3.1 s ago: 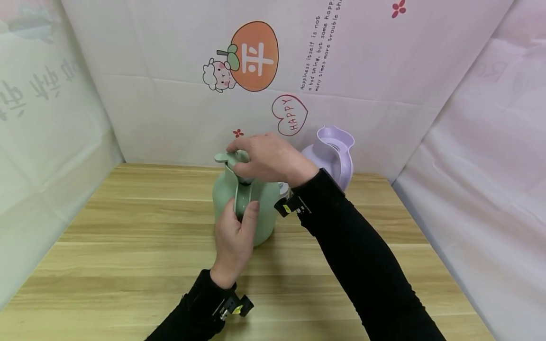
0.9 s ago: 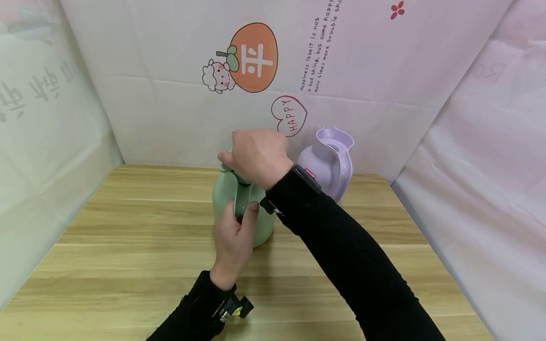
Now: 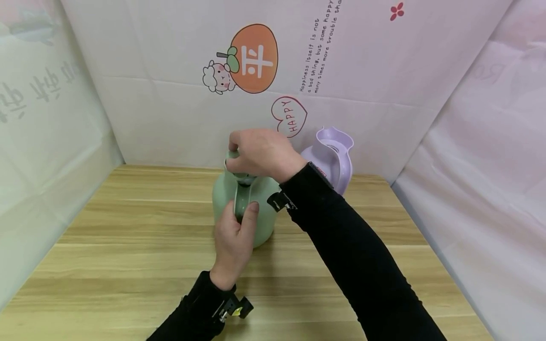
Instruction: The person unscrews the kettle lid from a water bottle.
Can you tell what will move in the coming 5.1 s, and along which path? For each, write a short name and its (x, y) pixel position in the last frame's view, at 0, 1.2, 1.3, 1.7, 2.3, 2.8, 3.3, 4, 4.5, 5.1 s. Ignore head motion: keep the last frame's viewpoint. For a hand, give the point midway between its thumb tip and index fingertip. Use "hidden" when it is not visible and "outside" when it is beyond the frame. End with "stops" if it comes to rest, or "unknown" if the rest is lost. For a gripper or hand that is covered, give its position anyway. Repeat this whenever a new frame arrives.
right hand: (239, 160) (239, 162) (239, 162) (228, 145) (239, 160) (237, 157) (236, 161) (237, 163) (230, 155) (236, 160)

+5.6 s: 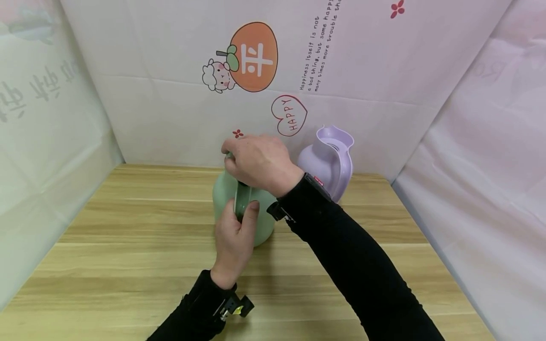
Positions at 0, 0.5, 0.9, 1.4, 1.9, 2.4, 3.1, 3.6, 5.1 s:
right hand: (235, 155) (233, 158) (235, 163) (238, 166) (239, 168) (231, 151) (245, 162) (246, 161) (236, 160)

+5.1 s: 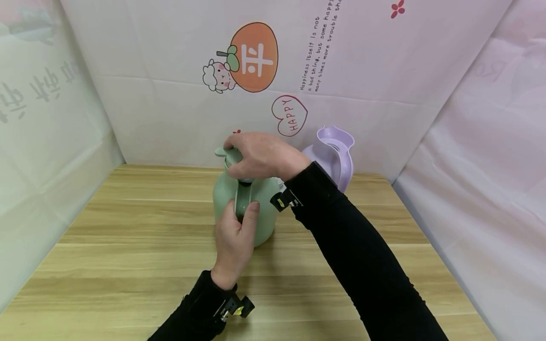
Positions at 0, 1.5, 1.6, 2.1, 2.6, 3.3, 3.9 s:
right hand: (236, 160) (246, 171) (247, 171) (252, 169) (260, 168) (244, 150) (243, 165)

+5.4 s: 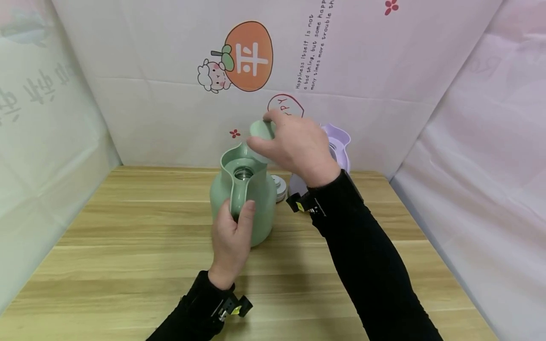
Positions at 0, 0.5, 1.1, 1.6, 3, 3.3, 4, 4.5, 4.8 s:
green thermos kettle: (242, 199) (242, 198) (242, 198) (243, 197) (232, 191) (228, 189) (221, 184) (217, 180) (214, 177)
green and white kettle lid: (264, 136) (286, 144) (295, 180) (293, 198) (284, 210) (283, 211) (280, 213) stops
left hand: (254, 208) (250, 206) (248, 204) (247, 203) (229, 193) (225, 191) (218, 183) (214, 179) (210, 175)
right hand: (265, 129) (288, 136) (296, 171) (295, 190) (287, 202) (286, 202) (282, 205) stops

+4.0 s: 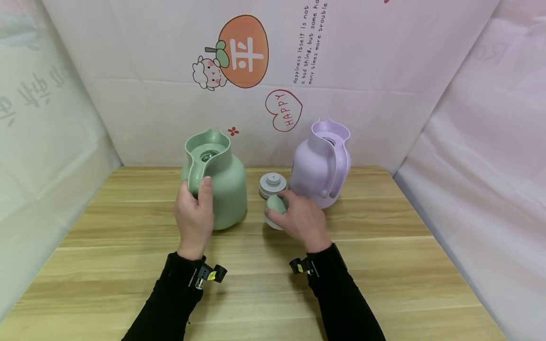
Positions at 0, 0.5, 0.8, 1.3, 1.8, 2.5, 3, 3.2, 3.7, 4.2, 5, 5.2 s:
green thermos kettle: (213, 182) (210, 178) (207, 175) (202, 172) (196, 169) (193, 167) stops
green and white kettle lid: (276, 211) (274, 212) (273, 213) (272, 214) (270, 215) (265, 215) (253, 212) (248, 210) (243, 202) (240, 199) stops
left hand: (211, 181) (207, 177) (203, 173) (197, 170) (191, 166) stops
right hand: (279, 203) (276, 204) (275, 205) (274, 206) (272, 207) (266, 206) (257, 197) (254, 194) stops

